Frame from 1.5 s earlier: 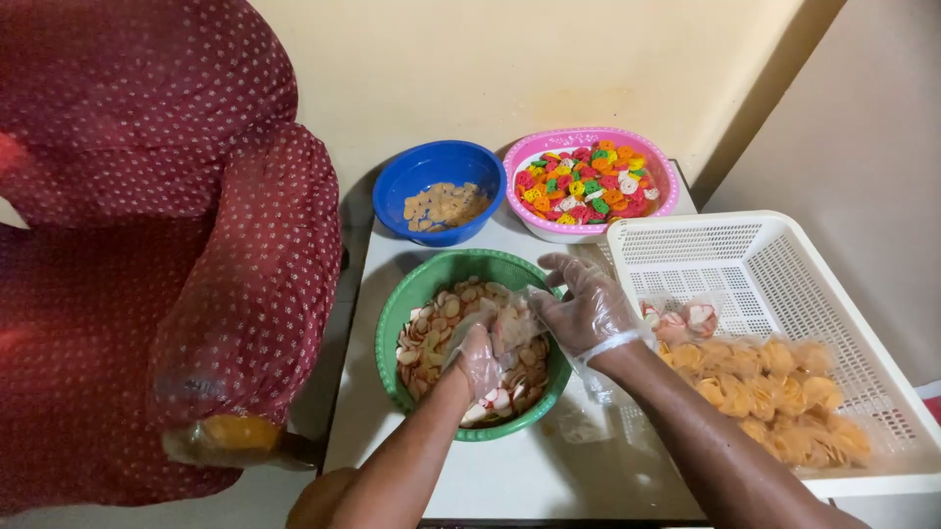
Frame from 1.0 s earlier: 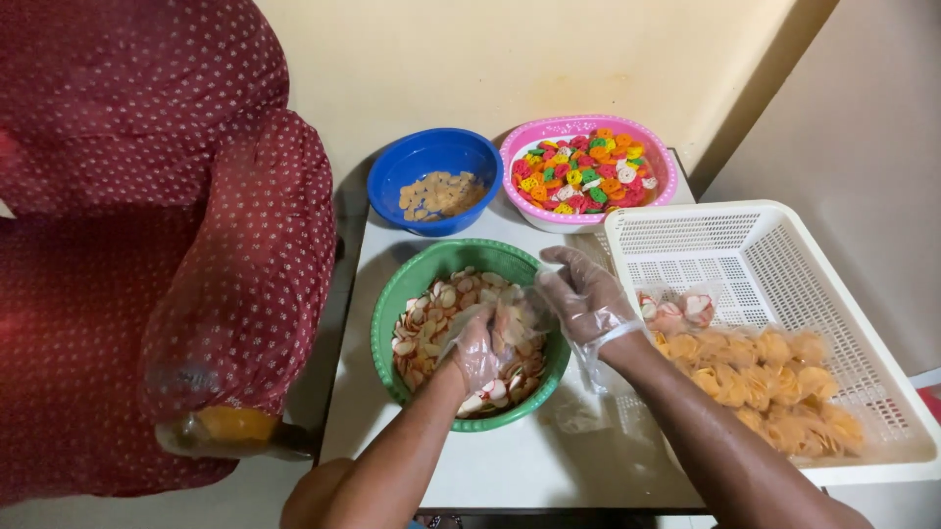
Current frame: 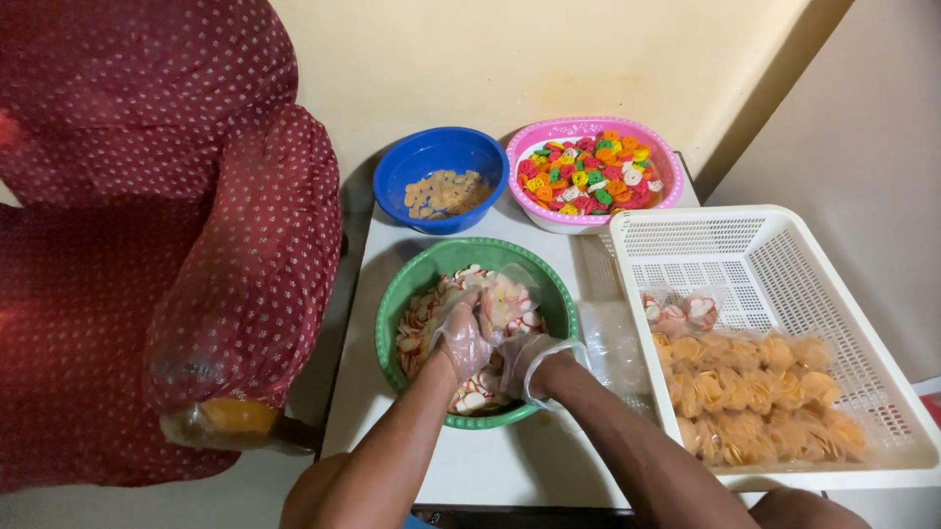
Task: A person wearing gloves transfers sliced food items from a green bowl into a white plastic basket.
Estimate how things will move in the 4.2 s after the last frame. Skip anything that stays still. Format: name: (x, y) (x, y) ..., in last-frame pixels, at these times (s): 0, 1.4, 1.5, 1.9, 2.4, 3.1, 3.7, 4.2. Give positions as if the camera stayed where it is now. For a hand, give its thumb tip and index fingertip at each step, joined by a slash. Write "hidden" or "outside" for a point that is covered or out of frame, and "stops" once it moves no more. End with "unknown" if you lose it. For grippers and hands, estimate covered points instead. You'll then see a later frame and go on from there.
clear plastic bag of red-edged slices: (504, 301) (505, 297) (502, 298) (488, 294) (507, 314) (511, 322) (511, 324) (486, 300)
handful of red-edged slices: hidden hidden (521, 351) (554, 286) (544, 290) hidden hidden hidden
left hand: (487, 283)/(498, 294) (477, 284)/(483, 289) (476, 280)/(483, 287) (459, 279)/(470, 286) (492, 290)/(500, 304) (498, 296)/(516, 306) (494, 286)/(520, 313) (462, 262)/(494, 276)
right hand: (477, 392)/(497, 376) (517, 359)/(506, 359) (507, 337)/(495, 341) (552, 296)/(551, 295) (539, 297)/(536, 287) (544, 306)/(547, 269) (533, 297)/(535, 267) (493, 378)/(501, 355)

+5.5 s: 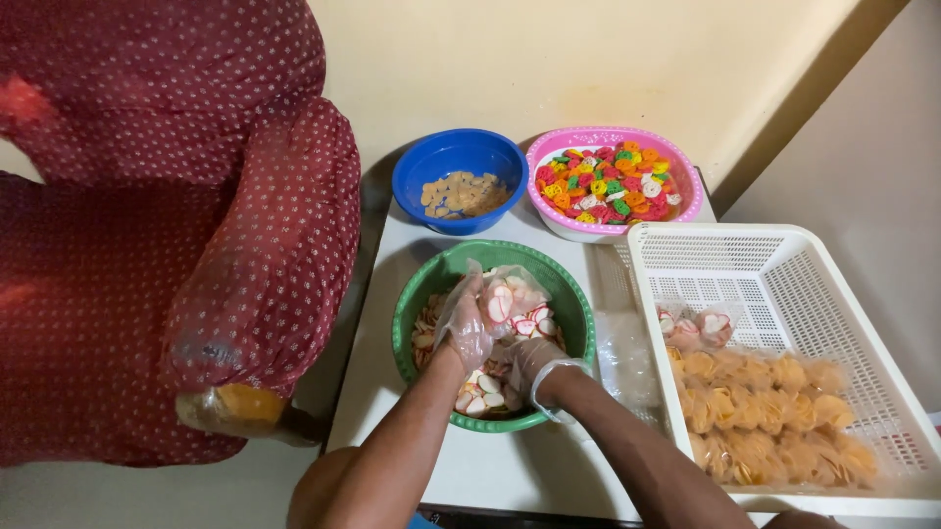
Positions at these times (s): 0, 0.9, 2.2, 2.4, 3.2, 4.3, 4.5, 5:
handful of red-edged slices: hidden hidden hidden hidden hidden (575, 272) (564, 273) (538, 291)
left hand: (489, 268)/(502, 272) (490, 285)/(512, 294) (501, 276)/(501, 298) (491, 264)/(501, 293) (494, 251)/(498, 278) (487, 266)/(506, 289) (487, 268)/(520, 292) (501, 287)/(513, 302)
right hand: (505, 388)/(515, 378) (554, 288)/(550, 273) (509, 400)/(511, 356) (498, 387)/(513, 386) (506, 372)/(504, 360) (561, 279)/(557, 264) (552, 277)/(549, 262) (536, 290)/(534, 283)

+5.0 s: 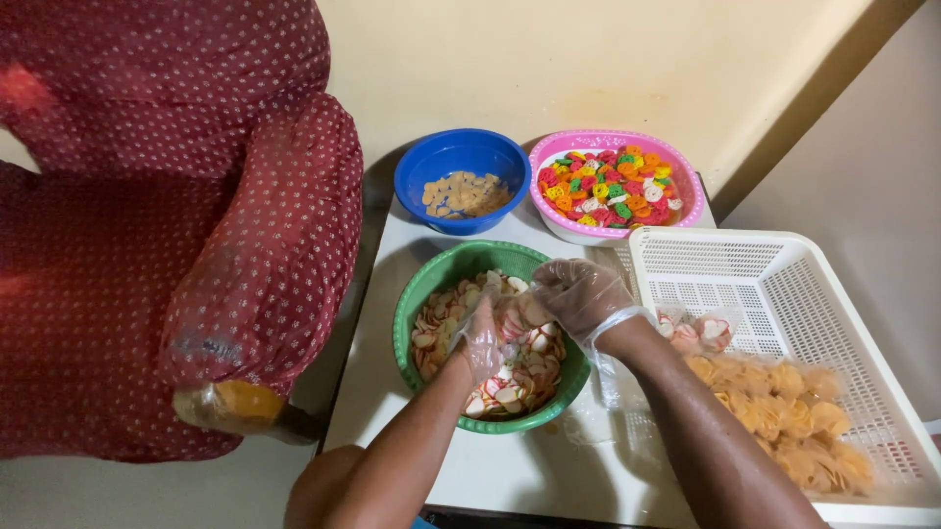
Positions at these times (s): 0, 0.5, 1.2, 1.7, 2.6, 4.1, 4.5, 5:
clear plastic bag of red-edged slices: (518, 314) (524, 317) (526, 323) (522, 313) (647, 296) (736, 338) (741, 329) (740, 331)
left hand: (504, 289)/(515, 304) (511, 272)/(522, 301) (518, 291)/(527, 313) (523, 289)/(520, 319) (647, 298)/(645, 309) (742, 332)/(707, 316) (743, 294)/(735, 294) (669, 269)/(666, 273)
right hand: (540, 293)/(538, 285) (555, 297)/(553, 284) (537, 315)/(535, 276) (560, 260)/(561, 242) (624, 322)/(645, 267) (745, 340)/(744, 313) (766, 326)/(765, 285) (658, 323)/(656, 310)

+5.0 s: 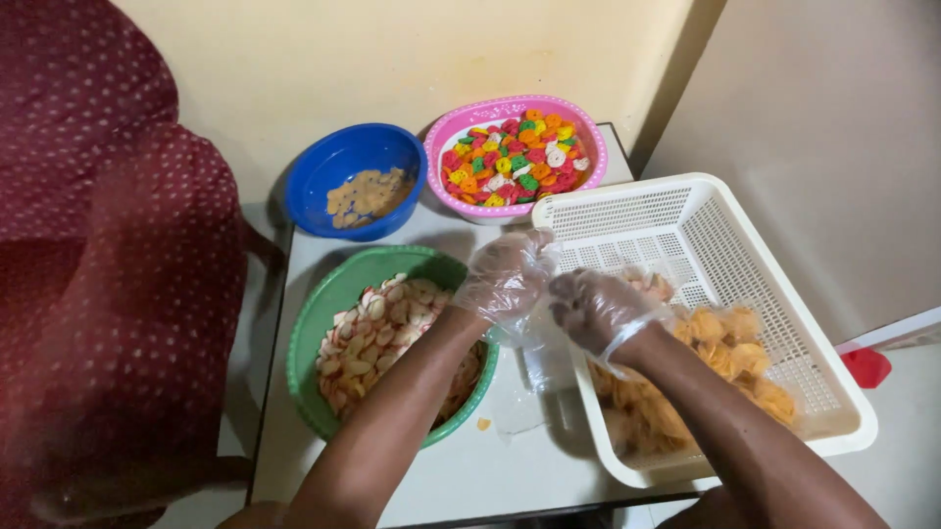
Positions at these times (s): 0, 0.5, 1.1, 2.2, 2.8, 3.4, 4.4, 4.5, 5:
small clear plastic bag: hidden (527, 367) (521, 383) (458, 311) (468, 303) (469, 302) (444, 313) (445, 311) (451, 309)
left hand: (556, 250)/(557, 254) (460, 340)/(452, 329) (458, 337)/(453, 334) (442, 344)/(434, 309) (425, 306)/(421, 307) (412, 298)/(416, 303) (419, 307)/(430, 305) (412, 304)/(416, 303) (438, 309)/(432, 315)
right hand: (559, 306)/(558, 292) (521, 405)/(524, 397) (511, 418)/(520, 419) (474, 296)/(478, 304) (506, 264)/(507, 283) (505, 276)/(500, 282) (436, 326)/(447, 314) (449, 317)/(463, 315) (439, 336)/(450, 284)

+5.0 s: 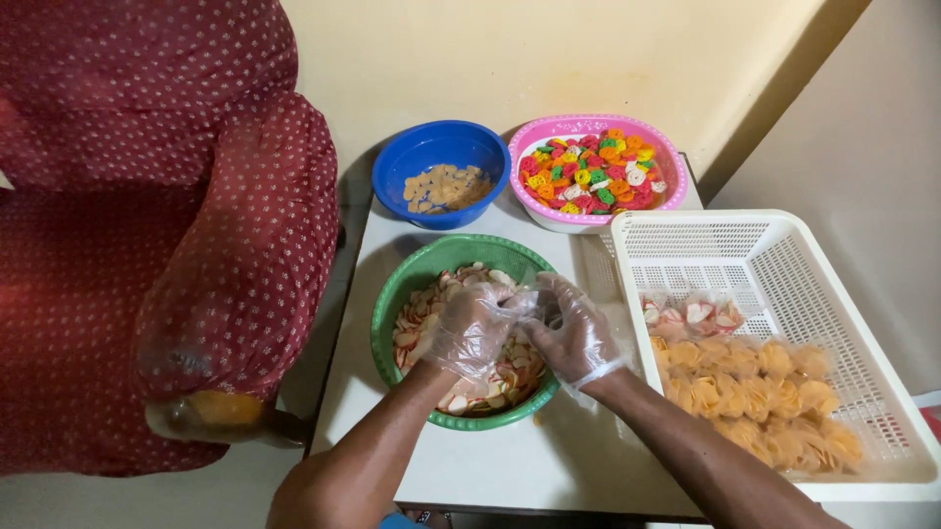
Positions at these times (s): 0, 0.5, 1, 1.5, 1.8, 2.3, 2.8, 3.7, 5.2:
small clear plastic bag: (532, 301) (535, 307) (542, 312) (520, 312) (526, 311) (517, 296) (458, 266) (462, 269) (498, 306)
handful of red-edged slices: hidden hidden hidden hidden hidden hidden hidden (489, 358) (535, 287)
left hand: (522, 298)/(513, 304) (526, 316)/(516, 322) (553, 316)/(529, 325) (500, 288)/(493, 292) (506, 282)/(504, 293) (497, 272)/(497, 278) (437, 256)/(440, 265) (438, 259)/(442, 261) (480, 299)/(479, 308)
right hand: (519, 325)/(535, 277) (551, 309)/(547, 271) (556, 317)/(555, 304) (527, 330)/(537, 289) (534, 298)/(545, 297) (562, 288)/(580, 278) (454, 367)/(473, 351) (531, 382)/(516, 374) (525, 299)/(523, 283)

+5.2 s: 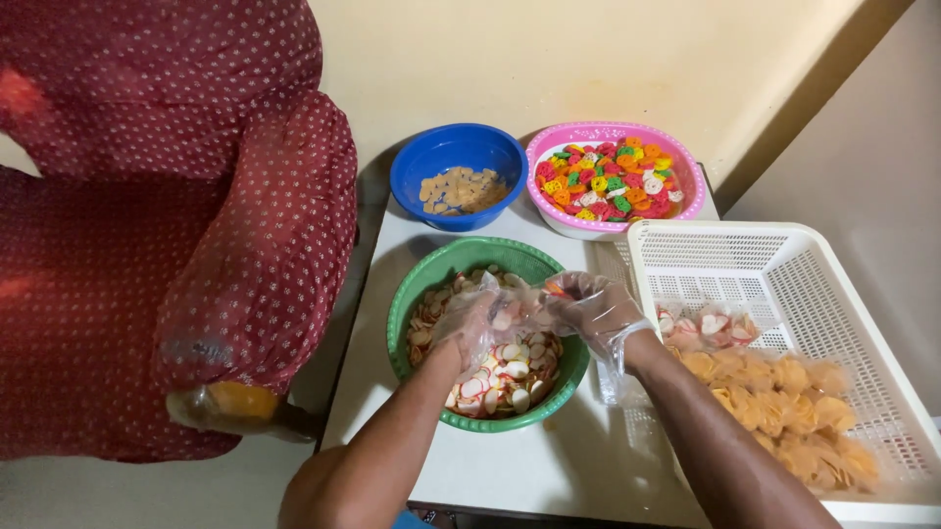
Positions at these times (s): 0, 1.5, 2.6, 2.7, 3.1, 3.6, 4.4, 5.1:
small clear plastic bag: (518, 309) (495, 296) (498, 301) (498, 300) (499, 298) (502, 294) (526, 321) (533, 328)
handful of red-edged slices: hidden hidden hidden hidden (527, 358) (550, 300) (543, 313) hidden
left hand: (500, 301)/(497, 310) (474, 271)/(482, 278) (474, 270)/(484, 287) (474, 269)/(484, 286) (476, 274)/(484, 288) (481, 285)/(483, 287) (498, 297)/(520, 317) (538, 306)/(538, 317)
right hand: (546, 302)/(544, 287) (493, 410)/(498, 363) (525, 391)/(520, 377) (520, 371)/(515, 369) (522, 369)/(517, 360) (561, 300)/(558, 302) (547, 313)/(544, 302) (552, 300)/(554, 291)

